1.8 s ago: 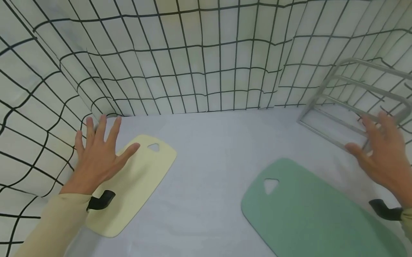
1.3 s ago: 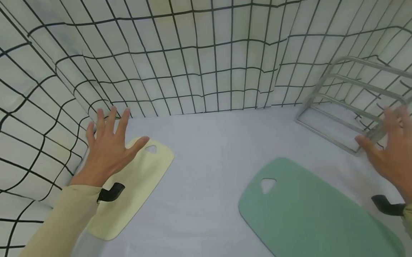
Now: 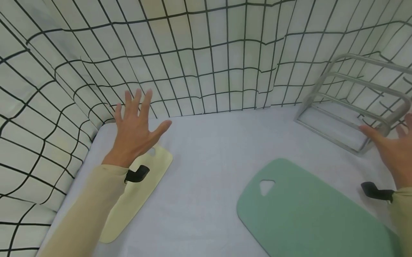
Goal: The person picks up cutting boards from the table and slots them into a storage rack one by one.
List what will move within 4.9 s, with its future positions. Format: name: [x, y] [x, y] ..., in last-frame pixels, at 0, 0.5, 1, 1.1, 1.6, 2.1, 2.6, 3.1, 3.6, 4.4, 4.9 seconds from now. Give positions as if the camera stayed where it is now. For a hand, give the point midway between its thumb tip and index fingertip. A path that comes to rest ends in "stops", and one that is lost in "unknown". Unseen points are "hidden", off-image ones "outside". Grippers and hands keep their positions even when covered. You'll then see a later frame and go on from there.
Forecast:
left hand: [153, 107] [163, 103] unknown

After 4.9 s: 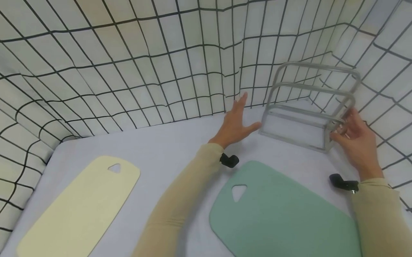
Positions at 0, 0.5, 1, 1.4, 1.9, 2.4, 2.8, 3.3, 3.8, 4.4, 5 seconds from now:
gray metal wire rack: [310, 106] [309, 105] [309, 106] [309, 106] [309, 107] [305, 107] [300, 108] [294, 109] [281, 108] [266, 108] [253, 109]
left hand: [246, 108] [254, 107] [258, 104] [259, 104] [259, 104] [256, 106] [252, 109] [246, 110] [235, 111] [219, 114] [206, 117]
right hand: [331, 120] [331, 120] [331, 121] [331, 121] [331, 120] [328, 120] [322, 120] [316, 119] [304, 119] [287, 118] [273, 118]

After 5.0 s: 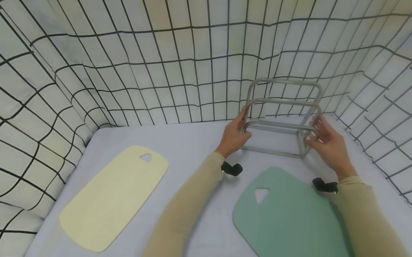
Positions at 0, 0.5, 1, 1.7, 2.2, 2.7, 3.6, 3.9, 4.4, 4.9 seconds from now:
gray metal wire rack: [282, 117] [273, 116] [269, 116] [267, 116] [264, 115] [262, 116] [253, 116] [249, 116] [244, 116] [238, 115]
left hand: [238, 119] [230, 120] [228, 120] [224, 121] [222, 120] [221, 121] [212, 122] [209, 122] [203, 123] [198, 123]
right hand: [302, 127] [294, 126] [290, 125] [288, 125] [284, 125] [283, 125] [274, 124] [271, 123] [265, 123] [260, 122]

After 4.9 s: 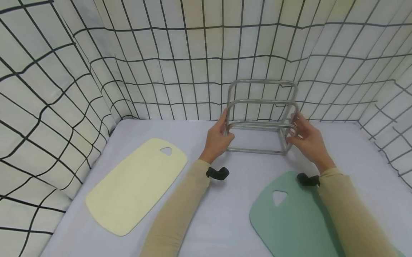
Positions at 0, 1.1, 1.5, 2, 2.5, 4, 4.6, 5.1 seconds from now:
gray metal wire rack: [261, 116] [255, 116] [254, 116] [250, 116] [247, 116] stops
left hand: [220, 121] [214, 122] [213, 122] [209, 122] stops
right hand: [282, 125] [276, 124] [275, 123] [271, 122] [269, 123] [272, 130] [278, 144] [281, 156]

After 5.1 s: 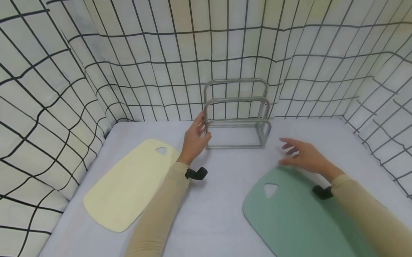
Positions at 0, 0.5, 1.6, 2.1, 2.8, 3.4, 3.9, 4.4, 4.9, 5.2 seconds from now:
large green cutting board: [307, 223] [307, 223] [307, 223] [307, 223] [308, 223] [302, 219] [295, 215] [290, 213] stops
left hand: [199, 122] [195, 129] [231, 177] [245, 202] [245, 202] [238, 193] [229, 182] [223, 172] [221, 175] [222, 176]
right hand: [270, 151] [273, 160] [272, 167] [272, 168] [272, 168] [270, 163] [269, 160] [269, 156] [272, 157] [278, 162]

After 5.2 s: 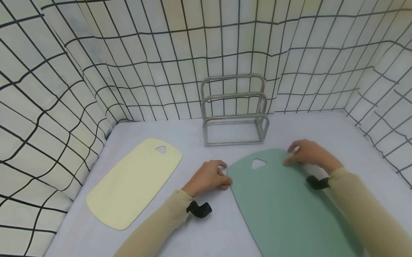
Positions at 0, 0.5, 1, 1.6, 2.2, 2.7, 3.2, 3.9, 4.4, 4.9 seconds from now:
large green cutting board: [290, 208] [290, 207] [288, 205] [282, 202] [278, 200] [274, 197] [270, 195] [264, 191] [258, 187] [254, 185]
left hand: [221, 173] [222, 173] [221, 169] [218, 167] [215, 161] [213, 156] [210, 152] [205, 146] [200, 142] [197, 140]
right hand: [278, 157] [280, 158] [280, 157] [278, 153] [277, 150] [276, 147] [276, 146] [274, 141] [270, 139] [268, 137]

